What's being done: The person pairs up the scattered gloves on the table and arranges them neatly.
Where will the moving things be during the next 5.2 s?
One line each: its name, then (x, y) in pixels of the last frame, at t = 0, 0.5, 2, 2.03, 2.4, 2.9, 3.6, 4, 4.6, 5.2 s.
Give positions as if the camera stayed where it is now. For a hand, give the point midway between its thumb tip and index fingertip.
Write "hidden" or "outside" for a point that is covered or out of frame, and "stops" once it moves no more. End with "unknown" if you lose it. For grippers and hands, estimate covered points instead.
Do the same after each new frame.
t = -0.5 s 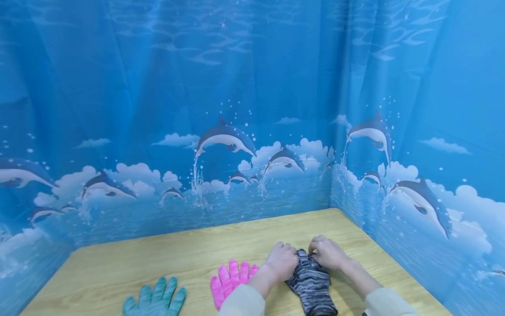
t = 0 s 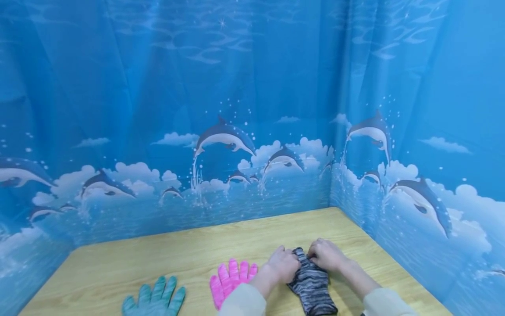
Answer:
left hand: (294, 273) (290, 273) (298, 277) (299, 277) (299, 278) (299, 278) (297, 279) (298, 279) (300, 278) (303, 282)
right hand: (310, 259) (311, 255) (297, 252) (297, 252) (297, 252) (293, 255) (297, 250) (298, 260) (308, 254) (311, 254)

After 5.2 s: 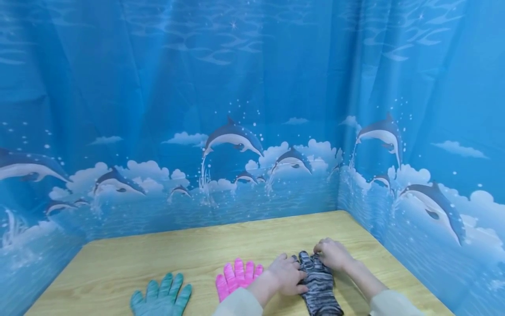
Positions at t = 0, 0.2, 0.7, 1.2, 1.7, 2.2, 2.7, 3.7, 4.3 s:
left hand: (308, 284) (308, 285) (310, 284) (309, 285) (309, 284) (310, 285) (309, 285) (314, 289) (316, 294)
right hand: (317, 257) (317, 257) (314, 258) (311, 260) (314, 258) (314, 258) (314, 256) (317, 262) (324, 266)

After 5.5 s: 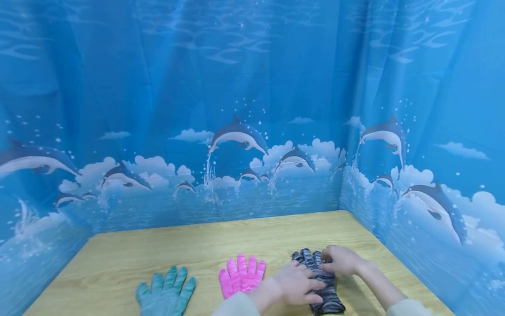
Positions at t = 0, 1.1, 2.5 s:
left hand: (322, 294) (296, 289) unknown
right hand: (320, 266) (306, 251) unknown

